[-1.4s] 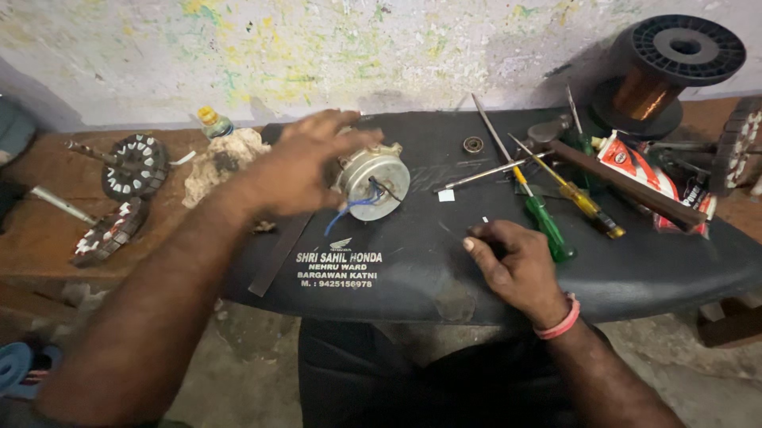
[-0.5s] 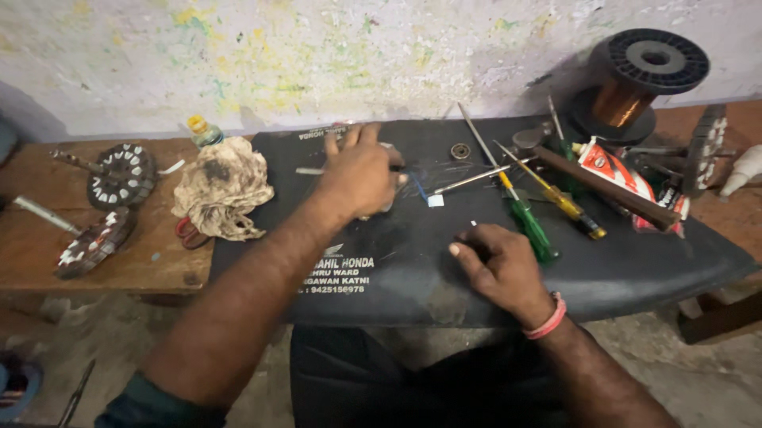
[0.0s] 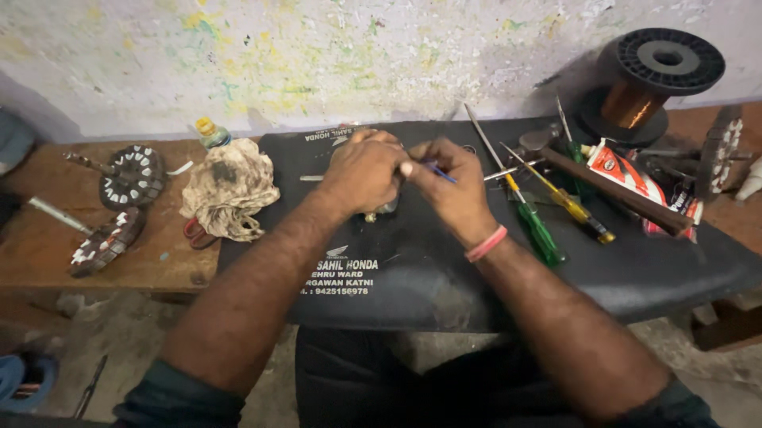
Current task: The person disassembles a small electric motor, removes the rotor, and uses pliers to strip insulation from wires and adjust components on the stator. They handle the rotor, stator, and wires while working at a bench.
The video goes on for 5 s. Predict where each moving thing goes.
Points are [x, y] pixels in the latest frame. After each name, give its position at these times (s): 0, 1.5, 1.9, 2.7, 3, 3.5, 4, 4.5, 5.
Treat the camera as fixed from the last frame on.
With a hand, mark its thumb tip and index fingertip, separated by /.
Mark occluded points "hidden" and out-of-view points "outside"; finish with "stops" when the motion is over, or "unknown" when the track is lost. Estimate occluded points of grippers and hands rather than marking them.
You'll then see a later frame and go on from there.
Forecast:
dirty beige rag: [230, 189] [230, 189] [230, 189] [230, 189] [230, 189] [230, 189] [237, 165] [158, 133] [220, 190]
left hand: [399, 175]/[407, 168] [414, 162]/[415, 159] [419, 153]/[406, 166] [422, 157]/[406, 164] [422, 154]/[411, 154] [291, 158]/[263, 134] [192, 150]/[183, 141] [97, 115]/[101, 95] [282, 170]/[273, 147]
right hand: [404, 163]/[412, 160] [444, 150]/[439, 155] [466, 127]/[449, 164] [438, 145]/[449, 143] [479, 121]/[474, 133] [495, 118]/[476, 125] [491, 117]/[468, 127] stops

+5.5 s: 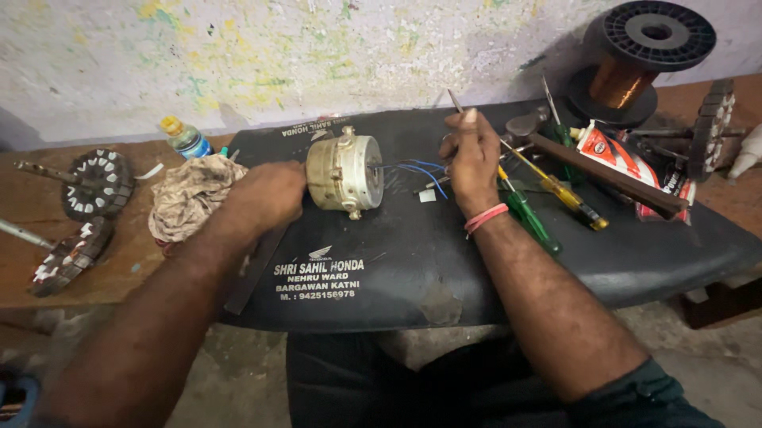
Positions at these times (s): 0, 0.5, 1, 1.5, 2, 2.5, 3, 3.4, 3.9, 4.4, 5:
silver electric motor with blue wires: [345, 172] [345, 172] [346, 172] [345, 172] [344, 173] [339, 178] [339, 178] [339, 178] [348, 179] [310, 152] [282, 152]
copper-wound stator with shaft: [712, 128] [712, 128] [712, 128] [712, 128] [712, 128] [726, 127] [737, 125] [655, 147] [467, 227] [474, 220] [471, 219]
left hand: [292, 198]/[300, 180] [293, 188]/[296, 161] [294, 177]/[298, 167] [294, 178]/[300, 171] [291, 203]/[293, 190] [285, 204]/[274, 173] [280, 217]/[274, 190] [345, 239]/[291, 147] [357, 235]/[343, 136] [338, 175]/[284, 119] [301, 155]/[236, 93]
right hand: [471, 110]/[447, 123] [469, 112]/[446, 126] [465, 114]/[443, 127] [461, 114]/[439, 127] [460, 115]/[441, 128] [612, 85]/[701, 44] [688, 133]/[723, 112] [661, 154]/[687, 113] [490, 214]/[477, 187] [505, 206]/[490, 184] [498, 210]/[485, 189]

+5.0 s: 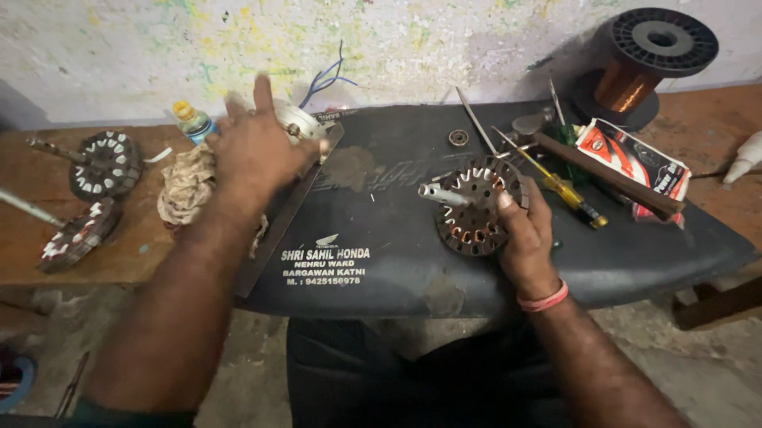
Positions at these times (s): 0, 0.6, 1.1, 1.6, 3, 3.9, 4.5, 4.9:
silver electric motor with blue wires: [295, 133] [276, 133] stops
copper-wound stator with shaft: [479, 206] [412, 152] [403, 160] [408, 169] [379, 138] [419, 126] [429, 123] [503, 98]
copper-wound stator with shaft: [81, 234] [81, 234] [81, 234] [81, 234] [81, 234] [81, 234] [22, 201] [368, 190]
left hand: [317, 136]/[257, 71] [373, 120]/[373, 95] [384, 156]/[390, 114] [395, 186]/[403, 129] [400, 160]/[354, 104] [120, 234]/[104, 230] [125, 222]/[130, 227] [336, 112]/[351, 128]
right hand: [505, 197]/[493, 178] [403, 172]/[415, 119] [427, 143]/[424, 116] [425, 149]/[427, 147] [397, 179]/[414, 129] [435, 135]/[455, 142] [450, 120]/[459, 125] [533, 95]/[529, 113]

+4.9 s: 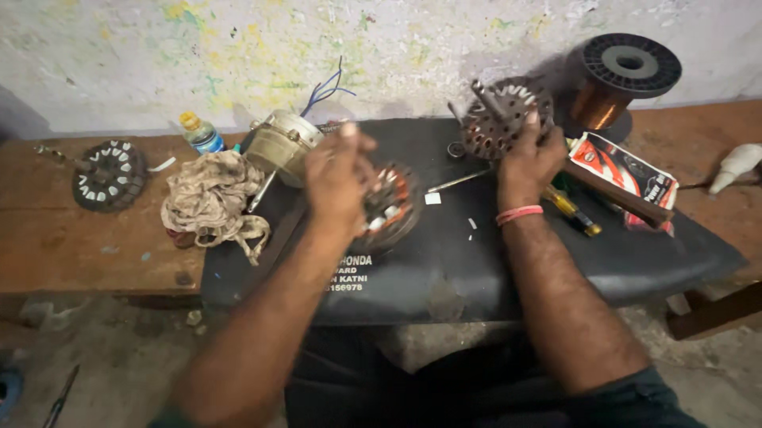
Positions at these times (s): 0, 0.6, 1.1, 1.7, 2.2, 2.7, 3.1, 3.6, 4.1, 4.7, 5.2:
copper-wound stator with shaft: [506, 119] [557, 120] [560, 131] stops
copper-wound stator with shaft: [381, 207] [419, 163] [412, 164] [416, 141] [414, 158] [415, 155] [415, 153] [412, 153] [418, 152] stops
left hand: [350, 132]/[362, 147] [417, 154]/[405, 120] [390, 144]/[384, 137] [387, 154]/[382, 140] [423, 185]/[422, 151] [409, 170]/[418, 155] [407, 167]/[418, 156] [407, 168]/[419, 155] [405, 168]/[416, 155] [407, 168]/[418, 156] [419, 183]/[417, 154]
right hand: [533, 115]/[530, 132] [555, 122]/[587, 109] [450, 159]/[453, 150] [455, 144]/[462, 129] [457, 167]/[445, 149] [437, 175]/[437, 153] [424, 179]/[431, 151] [423, 177]/[428, 166] [425, 176]/[432, 166] [430, 183]/[434, 172] [471, 140]/[469, 138]

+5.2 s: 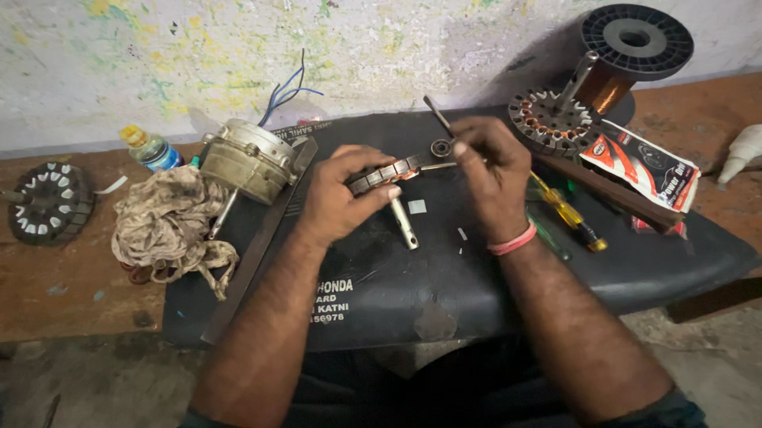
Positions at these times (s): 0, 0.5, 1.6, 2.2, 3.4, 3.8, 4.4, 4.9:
red-handled pliers: hidden hidden hidden hidden [87, 253] [87, 253] [109, 235] [14, 233]
left hand: [395, 194]/[391, 161] [405, 183]/[392, 161] [404, 182]/[390, 165] [346, 145]/[365, 148] [352, 154]/[350, 137] [345, 143]/[353, 154] [117, 238]/[99, 233] [15, 269]/outside
right hand: [450, 144]/[448, 141] [427, 150]/[414, 148] [412, 188]/[412, 152] [420, 161]/[415, 151] [414, 182]/[410, 142] [411, 164]/[411, 158] [422, 154]/[420, 145] [437, 146]/[441, 140]

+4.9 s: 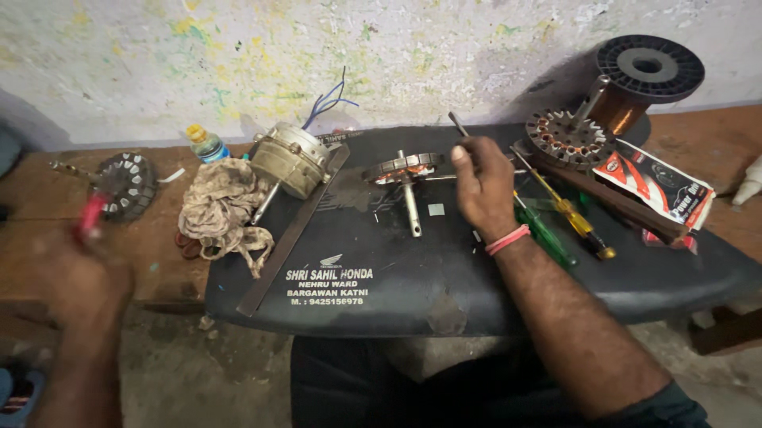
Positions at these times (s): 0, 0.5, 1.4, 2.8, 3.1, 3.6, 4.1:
red-handled pliers: [98, 204] [396, 197] [472, 158] [461, 162] [455, 163] [456, 163] [472, 164]
left hand: [96, 234]/[75, 235] [377, 214]/[388, 210] [407, 167]/[410, 147] [402, 171]/[398, 155] [398, 166]/[393, 155] [399, 184]/[403, 165] [402, 193]/[405, 174]
right hand: [458, 148]/[462, 143] [450, 217]/[424, 198] [458, 196]/[459, 179] [455, 204]/[446, 184] [450, 204]/[442, 182] [449, 200]/[443, 180] [506, 190]/[486, 159]

